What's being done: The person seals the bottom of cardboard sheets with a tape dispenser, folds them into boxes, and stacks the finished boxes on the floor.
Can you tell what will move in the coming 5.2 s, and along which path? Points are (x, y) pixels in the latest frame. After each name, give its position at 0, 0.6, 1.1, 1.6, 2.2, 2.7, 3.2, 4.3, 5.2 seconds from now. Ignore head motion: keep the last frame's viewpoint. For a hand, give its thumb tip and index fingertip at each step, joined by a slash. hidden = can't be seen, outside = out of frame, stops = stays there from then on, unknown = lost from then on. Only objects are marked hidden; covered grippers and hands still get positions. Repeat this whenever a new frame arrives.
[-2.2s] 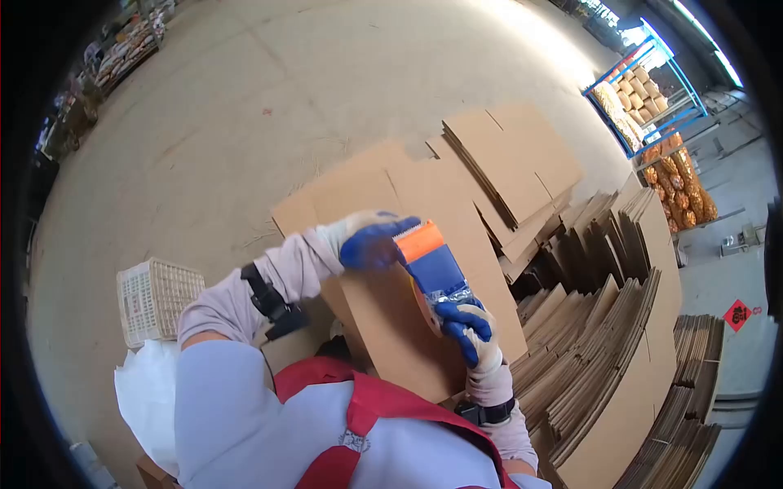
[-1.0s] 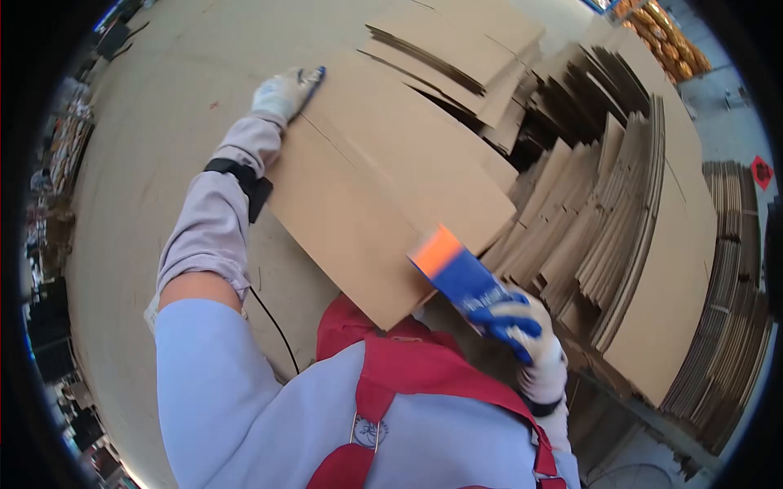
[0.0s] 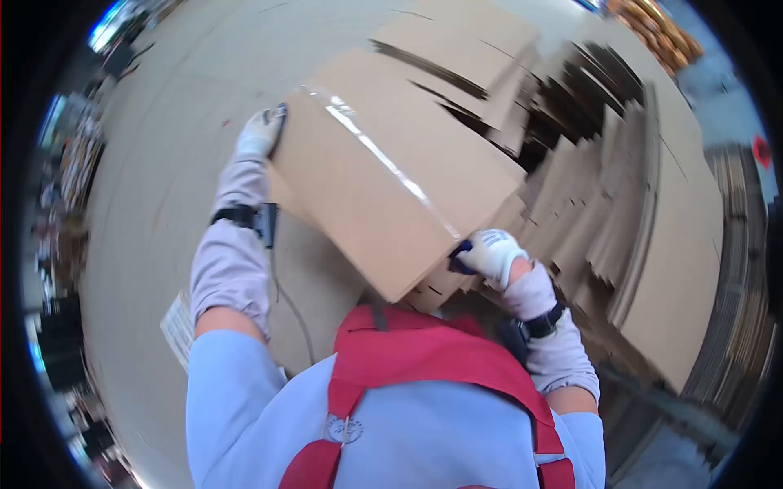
blue and orange tape dispenser: (461, 259) (304, 358) (399, 241) (449, 211) (460, 172) (496, 144) (521, 97) (452, 105) (369, 125)
brown cardboard box: (389, 177) (241, 425) hidden hidden hidden hidden hidden hidden hidden
brown cardboard box: hidden (322, 220) (363, 175) (369, 176) (405, 179) (434, 168) (451, 178) (373, 164) (352, 147)
left hand: (286, 108)/(263, 110) outside (345, 235)/(336, 243) (337, 244)/(335, 245) (414, 148)/(417, 93) (378, 148)/(398, 104) (465, 300)/(452, 275) (295, 65)/(281, 53) (318, 66)/(334, 73)
right hand: (464, 259)/(467, 256) (302, 362)/(298, 360) (410, 240)/(403, 238) (464, 225)/(456, 215) (422, 223)/(445, 197) (489, 156)/(492, 150) (505, 119)/(509, 116) (429, 146)/(423, 136) (399, 162)/(389, 157)

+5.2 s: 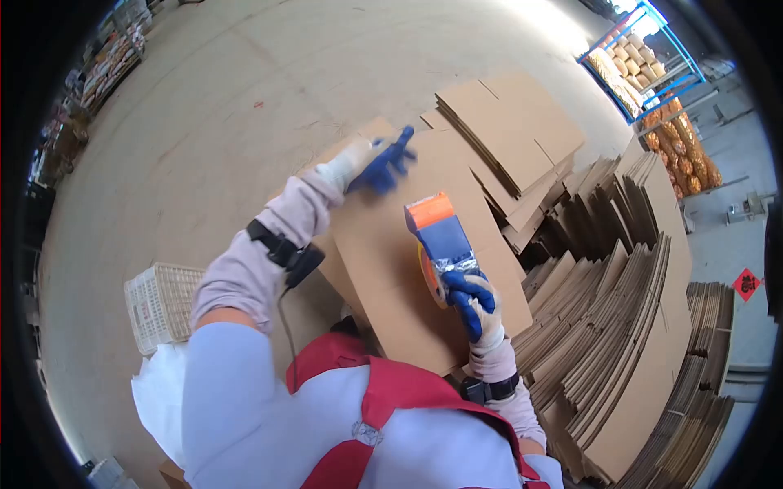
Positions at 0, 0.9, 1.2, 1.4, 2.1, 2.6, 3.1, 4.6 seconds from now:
blue and orange tape dispenser: (440, 242) (432, 212) (440, 220) (465, 298) (481, 385) (462, 349) hidden (474, 305)
brown cardboard box: (416, 257) (410, 244) (417, 246) (430, 284) (449, 292) (430, 264) (280, 353) hidden
brown cardboard box: hidden hidden hidden hidden hidden hidden (398, 233) (416, 279)
left hand: (408, 142)/(416, 152) (369, 158)/(359, 153) (389, 127)/(371, 121) (434, 164)/(408, 153) (478, 362)/(511, 334) (384, 146)/(359, 126) (181, 387)/(180, 385) (454, 287)/(423, 258)
right hand: (457, 294)/(448, 283) (451, 248)/(441, 231) (454, 244)/(441, 229) (489, 346)/(477, 327) (486, 407)/(480, 397) (462, 352)/(465, 350) (398, 312)/(406, 307) (470, 338)/(470, 312)

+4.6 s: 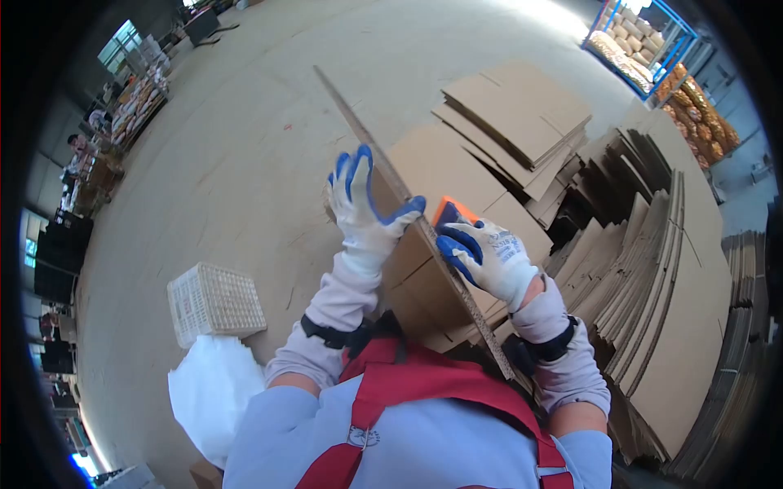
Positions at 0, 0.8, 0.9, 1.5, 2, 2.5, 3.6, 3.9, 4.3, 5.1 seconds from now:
blue and orange tape dispenser: (451, 218) (581, 193) (564, 180) (542, 172) (538, 163) (525, 154) (469, 156) (446, 113) (405, 156) (400, 143)
brown cardboard box: (414, 226) (481, 202) (467, 224) (448, 200) (451, 202) (421, 201) (421, 210) (423, 216) (403, 194) (413, 209)
left hand: (418, 190)/(382, 164) (398, 295)/(450, 231) (426, 365)/(451, 313) (459, 343)/(476, 318) (407, 325)/(423, 303) (398, 263)/(392, 250) (412, 111)/(398, 90) (412, 124)/(400, 103) (365, 91)/(365, 85) (378, 126)/(373, 126)
right hand: (452, 250)/(453, 230) (567, 202)/(573, 187) (551, 193)/(560, 182) (532, 181)/(537, 177) (526, 172)/(531, 170) (513, 169)/(517, 168) (449, 192)/(445, 178) (451, 155)/(447, 141) (417, 194)/(409, 184) (414, 169)/(407, 159)

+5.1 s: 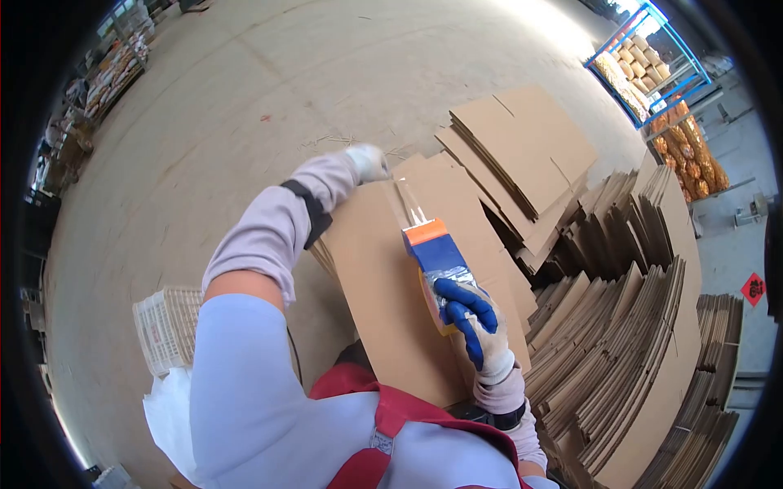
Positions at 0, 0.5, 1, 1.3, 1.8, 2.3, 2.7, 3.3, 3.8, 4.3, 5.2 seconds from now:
blue and orange tape dispenser: (437, 262) (445, 281) (475, 437) (478, 420) (457, 406) (387, 432) (330, 446) (470, 375) (502, 344) (558, 341) (564, 266)
brown cardboard box: (416, 281) (431, 291) (436, 326) (463, 354) (443, 329) (324, 369) outside hidden hidden hidden hidden
brown cardboard box: hidden hidden hidden hidden hidden (411, 426) (411, 426) (437, 271) (483, 375) (525, 347) (527, 347)
left hand: (386, 177)/(378, 173) (429, 169)/(407, 169) (448, 195)/(423, 165) (479, 405)/(515, 384) (397, 191)/(379, 162) (209, 389)/(201, 391) outside (384, 309)/(352, 306) (421, 310)/(413, 300) (544, 291)/(568, 269) (484, 391)/(499, 369)
right hand: (453, 308)/(444, 288) (455, 318)/(445, 296) (482, 465)/(478, 456) (479, 436)/(476, 426) (460, 411)/(456, 403) (452, 338)/(447, 328) (344, 450)/(335, 447) (476, 384)/(471, 379) (501, 366)/(499, 352) (544, 363)/(546, 350) (554, 273)/(559, 265)

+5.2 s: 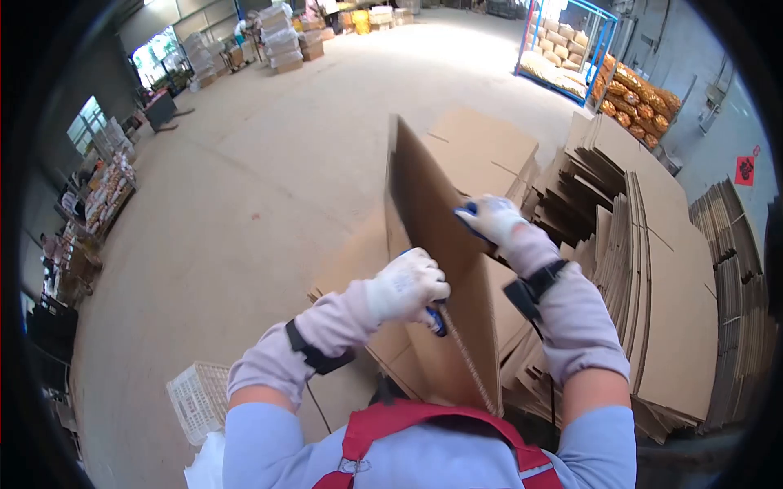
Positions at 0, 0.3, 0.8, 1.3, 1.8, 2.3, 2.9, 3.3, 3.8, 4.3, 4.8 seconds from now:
blue and orange tape dispenser: (466, 208) (530, 269) (537, 268) (541, 267) (544, 262) (515, 262) (474, 265) (414, 257) (417, 257) (413, 241) (427, 258)
brown cardboard box: (443, 269) (432, 298) (456, 308) (459, 289) (454, 275) (415, 291) (426, 289) (416, 281) (405, 266) (417, 293) (434, 299)
left hand: (431, 326)/(433, 300) (350, 331)/(359, 300) (465, 394)/(454, 380) (432, 351)/(413, 343) (390, 198)/(373, 179) (370, 278)/(390, 259) (406, 205)/(391, 193) (393, 205)/(385, 192) (397, 228)/(396, 250) (381, 220)/(372, 220) (413, 206)/(398, 208)
right hand: (454, 214)/(467, 213) (525, 294)/(527, 280) (528, 294)/(532, 285) (528, 299)/(531, 290) (530, 292)/(534, 281) (483, 309)/(493, 287) (478, 312)/(471, 292) (431, 293)/(421, 283) (434, 297)/(426, 288) (430, 265)/(420, 256) (443, 287)/(434, 272)

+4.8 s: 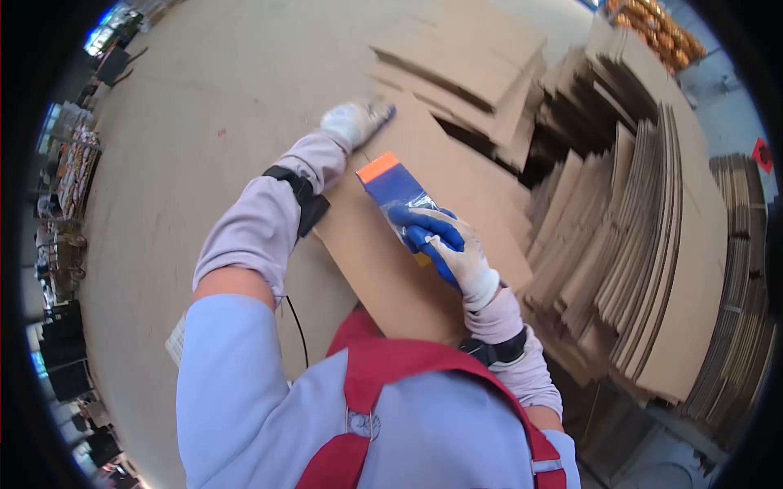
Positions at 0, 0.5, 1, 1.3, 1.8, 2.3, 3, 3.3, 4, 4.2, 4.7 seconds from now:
blue and orange tape dispenser: (399, 198) (491, 339) (474, 344) (450, 331) (412, 309) (379, 290) (475, 267) (450, 225) (464, 97) (492, 125) (557, 207)
brown cardboard box: (416, 226) (434, 260) (441, 258) (417, 209) (248, 390) (257, 468) hidden hidden hidden hidden hidden
brown cardboard box: hidden hidden hidden hidden (377, 214) (377, 214) (389, 227) (413, 229) (436, 159) (445, 164) (421, 229)
left hand: (385, 108)/(367, 110) (445, 203)/(442, 153) (424, 209)/(428, 166) (343, 125)/(324, 127) (207, 464)/(202, 458) (291, 280)/(286, 280) (339, 263)/(337, 257) (387, 166)/(359, 158) (436, 264)/(468, 196) (441, 232)/(468, 190) (311, 268)/(324, 224)
right hand: (423, 240)/(410, 218) (501, 373)/(495, 361) (484, 358)/(476, 345) (480, 284)/(479, 282) (322, 338)/(322, 328) (388, 293)/(379, 289) (485, 284)/(480, 268) (463, 243)/(458, 224) (433, 89)/(461, 108) (459, 99)/(482, 101) (533, 245)/(540, 221)

